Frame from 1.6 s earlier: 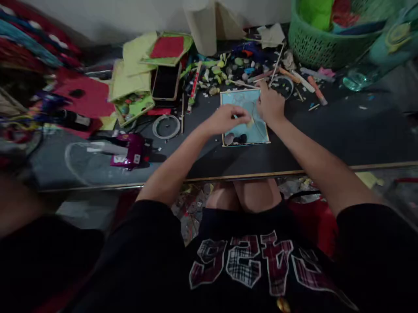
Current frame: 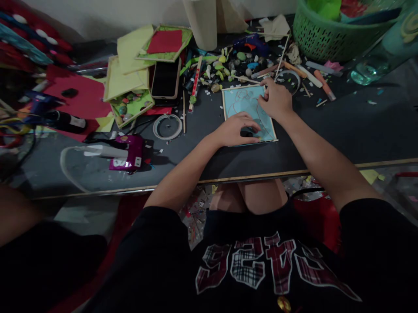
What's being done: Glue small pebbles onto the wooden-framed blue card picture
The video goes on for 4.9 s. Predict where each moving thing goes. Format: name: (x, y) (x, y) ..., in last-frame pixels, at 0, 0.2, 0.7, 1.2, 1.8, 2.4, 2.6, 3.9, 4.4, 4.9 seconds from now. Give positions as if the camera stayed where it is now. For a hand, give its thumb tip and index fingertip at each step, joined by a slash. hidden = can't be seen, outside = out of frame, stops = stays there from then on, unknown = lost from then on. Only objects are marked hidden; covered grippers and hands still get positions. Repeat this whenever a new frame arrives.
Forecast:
small yellow-green pebble: (256, 136) (258, 138) (258, 137) (255, 136) (244, 102) (243, 100) (242, 99) (245, 103) stops
left hand: (259, 140)/(260, 134) (258, 139)/(262, 139) (257, 142)/(267, 132) (259, 143)/(256, 139) (242, 102)/(241, 102) (245, 106)/(247, 96) (242, 105)/(246, 99) (243, 103)/(248, 111) stops
right hand: (261, 98)/(259, 87) (261, 98)/(258, 88) (262, 98)/(259, 87) (261, 98)/(259, 88) (240, 98)/(244, 92) (240, 102)/(246, 89) (242, 103)/(245, 90) (239, 113)/(241, 87) stops

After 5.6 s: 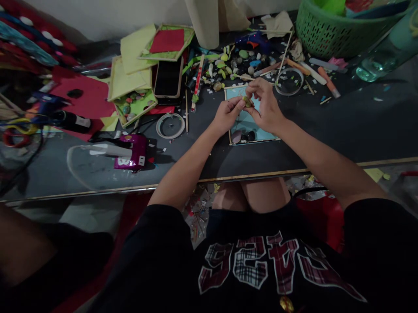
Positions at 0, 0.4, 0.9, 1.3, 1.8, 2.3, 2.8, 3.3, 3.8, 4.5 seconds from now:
right hand: (241, 109)/(242, 87) (241, 109)/(241, 88) (243, 109)/(243, 87) (241, 111)/(243, 86) (242, 110)/(244, 86) (241, 112)/(244, 87) (242, 107)/(244, 89) (241, 108)/(243, 90) (242, 111)/(244, 83) (245, 106)/(249, 97)

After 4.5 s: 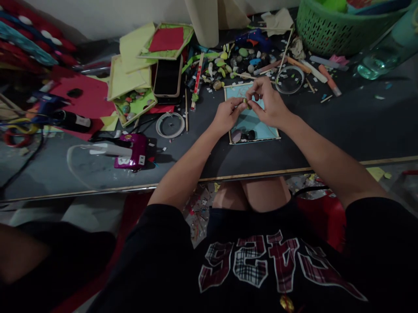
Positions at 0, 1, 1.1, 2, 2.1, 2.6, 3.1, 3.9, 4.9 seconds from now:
small yellow-green pebble: (246, 102) (246, 98) (246, 100) (246, 102) (246, 101) (247, 102) (247, 102) (245, 103) (234, 99)
left hand: (246, 104)/(247, 109) (242, 99)/(247, 106) (243, 100)/(247, 106) (245, 101)/(247, 108) (244, 100)/(247, 107) (245, 100)/(248, 109) (244, 98)/(247, 106) (241, 97)/(246, 107) (231, 94)/(237, 106)
right hand: (245, 105)/(249, 95) (251, 99)/(250, 93) (247, 100)/(252, 90) (249, 103)/(247, 98) (249, 101)/(246, 97) (249, 101)/(247, 99) (247, 97)/(253, 79) (243, 100)/(244, 101) (268, 79)/(270, 67)

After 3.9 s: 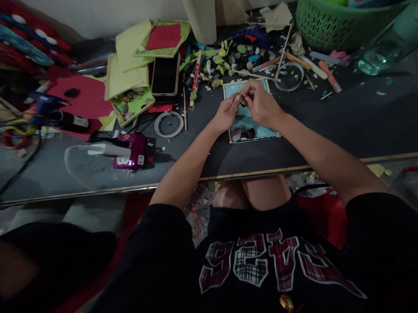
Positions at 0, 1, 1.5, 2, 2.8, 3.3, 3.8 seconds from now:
small yellow-green pebble: (244, 101) (233, 97) (232, 95) (229, 89) (236, 96) (240, 99) (240, 102)
left hand: (240, 95)/(245, 105) (230, 92)/(236, 104) (229, 93)/(236, 100) (226, 87)/(234, 94) (233, 92)/(241, 104) (238, 94)/(242, 108) (239, 97)/(243, 109)
right hand: (242, 98)/(244, 98) (267, 76)/(269, 64) (271, 77)/(280, 42) (295, 58)/(303, 32) (245, 97)/(247, 96) (244, 99)/(241, 103) (242, 101)/(240, 103)

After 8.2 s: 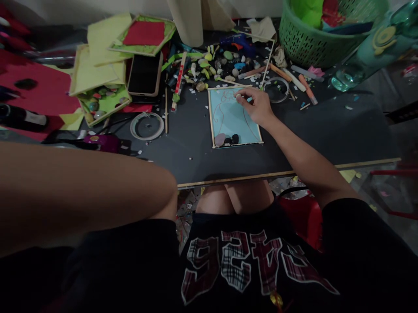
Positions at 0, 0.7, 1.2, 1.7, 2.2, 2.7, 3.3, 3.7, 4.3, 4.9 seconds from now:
small yellow-green pebble: hidden hidden hidden (240, 93) (236, 101) stops

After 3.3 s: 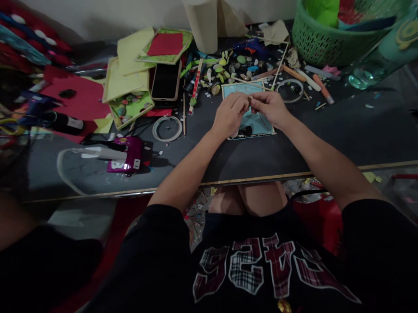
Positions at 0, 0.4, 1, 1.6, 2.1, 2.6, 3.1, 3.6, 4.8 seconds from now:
left hand: (248, 108)/(249, 109) (248, 107)/(248, 107) (248, 107)/(244, 99) (250, 107)/(242, 101) (247, 107)/(241, 103) stops
right hand: (249, 101)/(244, 103) (249, 101)/(244, 102) (248, 102)/(244, 102) (246, 101)/(245, 97) (243, 107)/(245, 96) stops

